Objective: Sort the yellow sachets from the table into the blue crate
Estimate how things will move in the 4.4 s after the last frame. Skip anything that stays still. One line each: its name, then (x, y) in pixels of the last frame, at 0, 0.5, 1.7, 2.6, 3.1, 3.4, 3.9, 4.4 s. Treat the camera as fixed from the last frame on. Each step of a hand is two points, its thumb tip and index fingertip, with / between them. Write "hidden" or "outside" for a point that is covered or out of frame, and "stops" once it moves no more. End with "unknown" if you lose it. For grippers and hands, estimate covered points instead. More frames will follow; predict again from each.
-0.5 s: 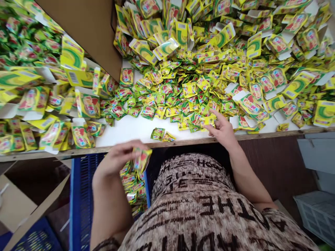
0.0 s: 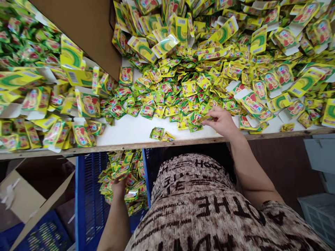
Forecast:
small yellow printed box: hidden hidden (205, 59) (180, 123) (182, 127) (182, 125) (182, 128) (185, 127)
yellow sachet: hidden hidden hidden (197, 110) (192, 119) (188, 120) (187, 113) (194, 112)
right hand: (199, 123)/(202, 120) (193, 120)/(197, 114) (206, 126)/(207, 123) (195, 112)/(195, 106) (194, 125)/(190, 122) (192, 124)/(185, 119) (183, 119)/(183, 113) (192, 115)/(197, 109)

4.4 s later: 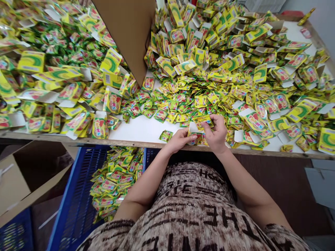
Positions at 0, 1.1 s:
yellow sachet: (205, 120) (197, 128)
right hand: (203, 122)/(208, 118) (199, 126)/(197, 130)

